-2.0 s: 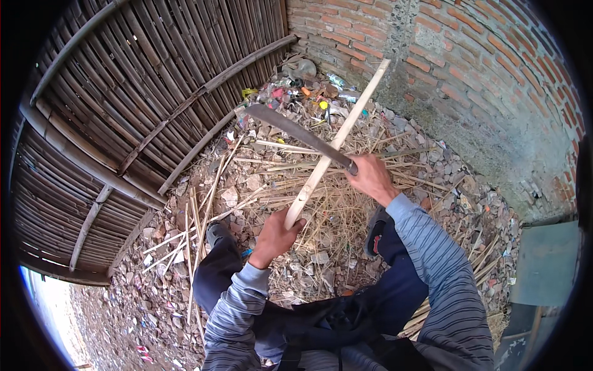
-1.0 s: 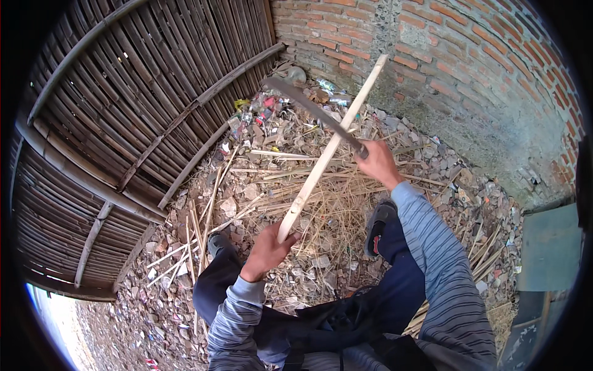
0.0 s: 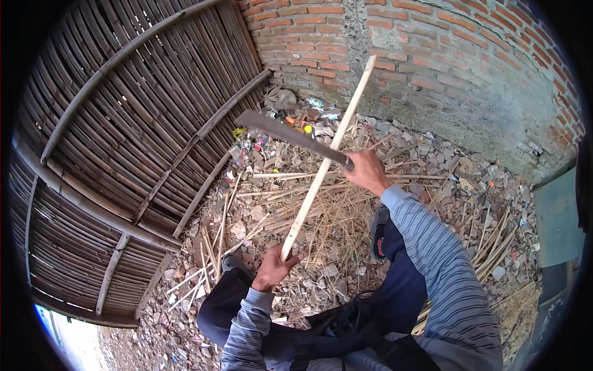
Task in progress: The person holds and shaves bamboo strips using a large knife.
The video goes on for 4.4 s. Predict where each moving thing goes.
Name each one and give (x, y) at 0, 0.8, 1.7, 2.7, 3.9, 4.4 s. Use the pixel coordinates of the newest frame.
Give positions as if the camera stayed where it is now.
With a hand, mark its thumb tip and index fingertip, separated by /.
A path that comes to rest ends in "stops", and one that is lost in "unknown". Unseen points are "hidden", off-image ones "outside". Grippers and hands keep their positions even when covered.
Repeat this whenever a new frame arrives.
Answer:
pale bamboo strip: (328, 160) (320, 158) (326, 175) (331, 184) (305, 122) (311, 137)
large dark machete knife: (301, 140) (294, 160) (341, 102) (321, 143) (295, 120) (271, 182)
left hand: (302, 257)/(293, 261) (296, 267)/(282, 273) (293, 276)/(282, 281) (291, 280)/(285, 282) (292, 218)/(295, 213) (299, 211)/(300, 218)
right hand: (343, 165)/(344, 158) (347, 167)/(343, 159) (373, 141)/(376, 132) (371, 150)/(370, 141) (344, 158)/(345, 150) (324, 188)/(323, 179)

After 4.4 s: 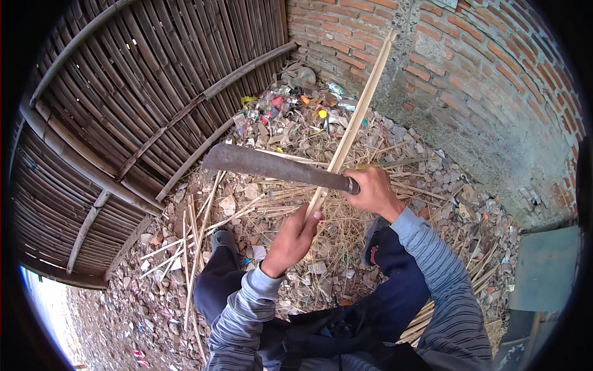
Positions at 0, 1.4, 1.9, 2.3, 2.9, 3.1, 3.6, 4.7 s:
pale bamboo strip: (351, 132) (347, 130) (352, 134) (343, 135) (345, 134) (347, 137) (359, 143) (367, 150)
large dark machete knife: (287, 170) (297, 168) (307, 170) (303, 157) (312, 148) (310, 155) (310, 171) (360, 120)
left hand: (320, 213)/(316, 219) (315, 218)/(310, 217) (313, 219)/(305, 218) (312, 217)/(304, 214) (308, 220)/(301, 217) (312, 221)/(304, 218) (316, 228)/(308, 225) (323, 238)/(314, 235)
right hand: (347, 190)/(348, 180) (356, 180)/(354, 172) (360, 185)/(357, 177) (352, 183)/(349, 173) (358, 181)/(358, 175) (362, 176)/(362, 170) (366, 182)/(359, 175) (385, 163)/(388, 158)

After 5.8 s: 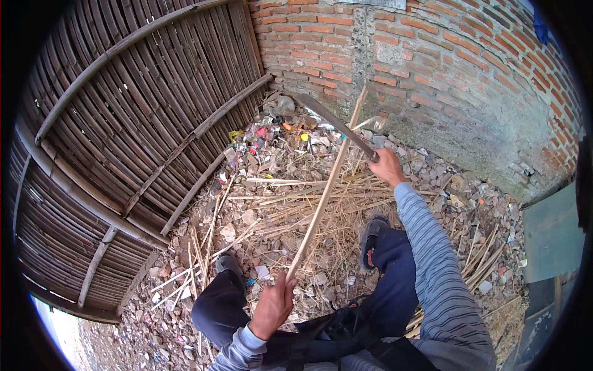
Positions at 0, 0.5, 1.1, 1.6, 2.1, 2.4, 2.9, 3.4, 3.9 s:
pale bamboo strip: (330, 185) (328, 195) (326, 211) (326, 216) (325, 190) (310, 161) (296, 165) (295, 159) (300, 158)
large dark machete knife: (340, 126) (320, 161) (346, 134) (345, 136) (352, 118) (305, 143) (271, 191) (277, 168) (289, 157)
left hand: (296, 282)/(288, 280) (293, 296)/(284, 295) (293, 315)/(283, 307) (293, 320)/(285, 318) (302, 279)/(296, 285) (308, 235)/(299, 238) (296, 228)/(287, 230) stops
right hand: (367, 161)/(369, 160) (359, 177)/(360, 173) (372, 171)/(374, 168) (373, 169)/(378, 170) (364, 161)/(372, 167) (340, 178)/(348, 184) (310, 209)/(322, 201) (311, 194)/(322, 187) (320, 180)/(331, 175)

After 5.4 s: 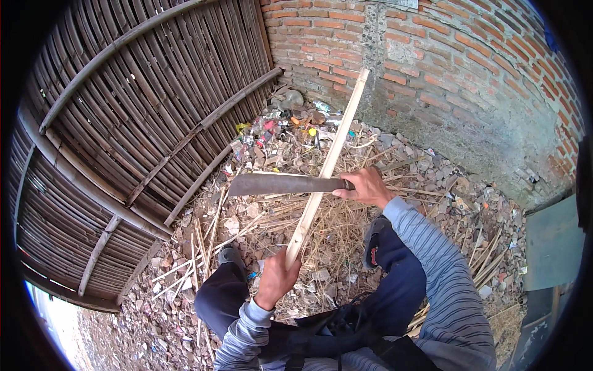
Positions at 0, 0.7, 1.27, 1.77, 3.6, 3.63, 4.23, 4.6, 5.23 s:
pale bamboo strip: (327, 172) (319, 185) (321, 193) (306, 156) (301, 151) (302, 152) (301, 173) (296, 178) (307, 184)
large dark machete knife: (295, 185) (316, 141) (317, 132) (259, 212) (257, 210) (263, 192) (278, 164) (266, 183) (263, 230)
left hand: (299, 258)/(291, 256) (283, 302)/(276, 297) (283, 302)/(278, 300) (292, 251)/(292, 257) (297, 256)/(281, 265) (297, 258)/(281, 267) (288, 276)/(277, 282) (286, 287)/(274, 293) (298, 287)/(281, 294)
right hand: (337, 190)/(341, 175) (357, 164)/(362, 156) (351, 164)/(354, 166) (312, 225)/(323, 210) (309, 219)/(320, 205) (312, 213)/(322, 200) (323, 191)/(333, 185) (320, 200)/(326, 189) (310, 238)/(315, 217)

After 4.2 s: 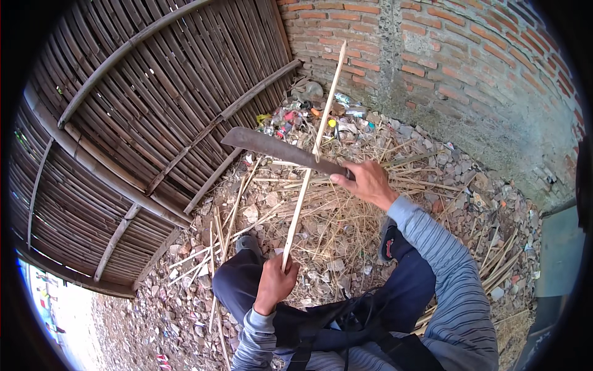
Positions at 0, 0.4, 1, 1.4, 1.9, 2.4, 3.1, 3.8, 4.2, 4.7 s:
pale bamboo strip: (312, 162) (308, 167) (318, 173) (308, 163) (310, 161) (313, 164) (314, 167) (306, 157) stops
large dark machete knife: (290, 153) (279, 172) (275, 217) (270, 224) (270, 229) (272, 212) (277, 221) (272, 208) (280, 177) (274, 209)
left hand: (298, 263)/(286, 268) (295, 274)/(283, 279) (307, 274)/(290, 281) (312, 267)/(288, 270) (307, 263)/(287, 269) (304, 270)/(288, 276) (302, 272)/(291, 276) (295, 257)/(289, 251) (294, 262)/(289, 257) (293, 264)/(287, 259)
right hand: (333, 180)/(344, 174) (331, 188)/(338, 178) (320, 226)/(327, 206) (315, 234)/(328, 216) (315, 237)/(325, 215) (321, 216)/(330, 202) (322, 227)/(332, 209) (316, 221)/(332, 204) (322, 205)/(333, 192) (319, 219)/(328, 199)

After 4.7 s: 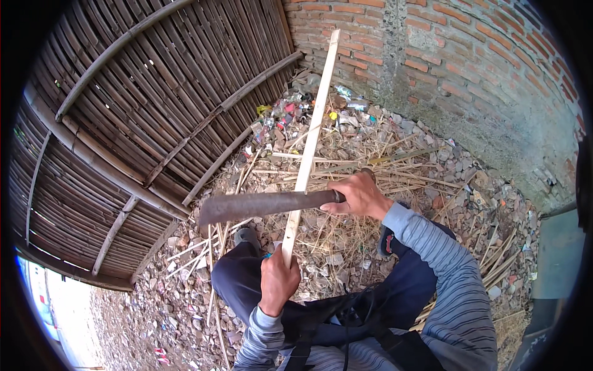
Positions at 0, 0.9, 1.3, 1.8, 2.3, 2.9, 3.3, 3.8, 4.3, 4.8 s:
pale bamboo strip: (309, 153) (312, 159) (314, 182) (323, 188) (329, 194) (323, 192) (331, 195) (340, 190) (331, 192) (327, 168)
large dark machete knife: (276, 202) (271, 227) (306, 134) (330, 113) (314, 168) (378, 94) (382, 99) (386, 95) (389, 90) (364, 85)
left hand: (294, 259)/(289, 254) (295, 261)/(290, 256) (294, 283)/(289, 280) (295, 294)/(291, 292) (298, 293)/(293, 290) (297, 294)/(286, 297) (298, 287)/(288, 286) (302, 290)/(294, 287) (294, 303)/(272, 284) (322, 211)/(309, 208)
right hand: (322, 213)/(331, 193) (317, 230)/(321, 203) (343, 160)/(353, 159) (367, 147)/(365, 142) (360, 168)/(358, 163) (374, 133)/(373, 138) (367, 130)/(366, 133) (368, 131)/(372, 132) (359, 130)/(363, 133) (348, 133)/(351, 138)

